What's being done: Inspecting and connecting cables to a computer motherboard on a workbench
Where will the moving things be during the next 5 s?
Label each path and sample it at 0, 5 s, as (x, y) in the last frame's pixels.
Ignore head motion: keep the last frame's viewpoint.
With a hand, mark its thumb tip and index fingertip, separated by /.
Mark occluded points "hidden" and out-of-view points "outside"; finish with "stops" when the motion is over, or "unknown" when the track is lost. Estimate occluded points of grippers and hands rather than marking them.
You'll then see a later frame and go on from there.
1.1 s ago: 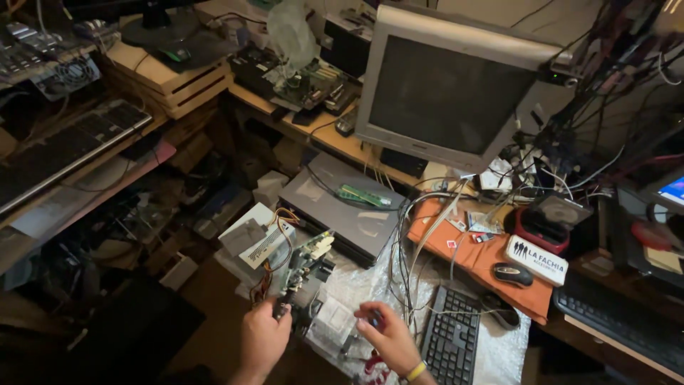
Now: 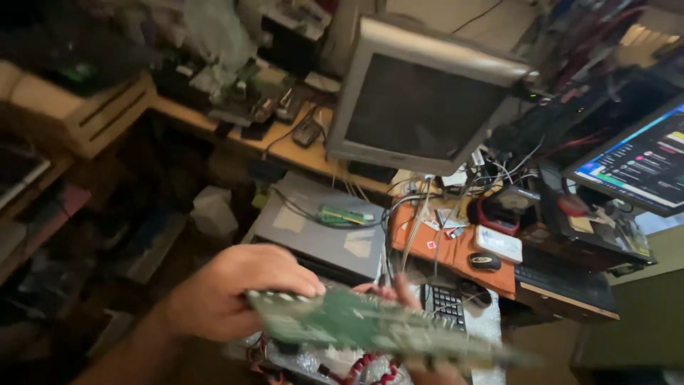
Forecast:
green motherboard: (369, 324) (202, 43)
red coiled cable: (366, 369) (367, 308)
left hand: (288, 308)/(315, 295) (308, 271)/(329, 248)
right hand: (399, 274)/(352, 296) (368, 211)/(347, 221)

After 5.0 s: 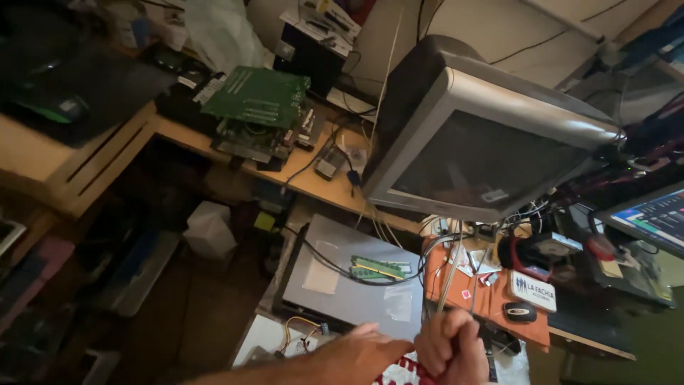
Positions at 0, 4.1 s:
left hand: outside/(411, 355) outside
right hand: (475, 325)/(447, 335) outside

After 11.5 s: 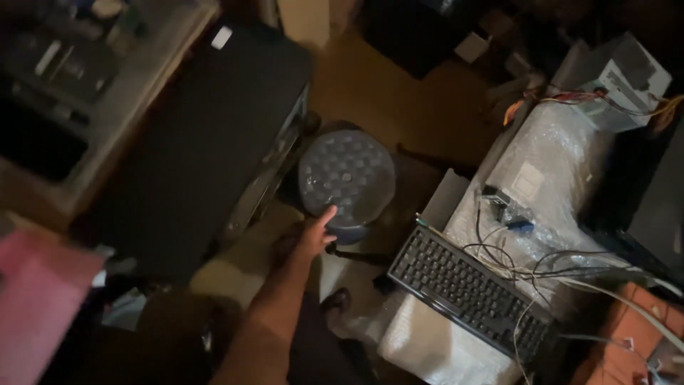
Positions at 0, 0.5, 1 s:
round dark plastic stool: (346, 179) (312, 238) (271, 276)
left hand: (336, 234)/(335, 203) (297, 291)/(299, 266) (258, 322)/(256, 299)

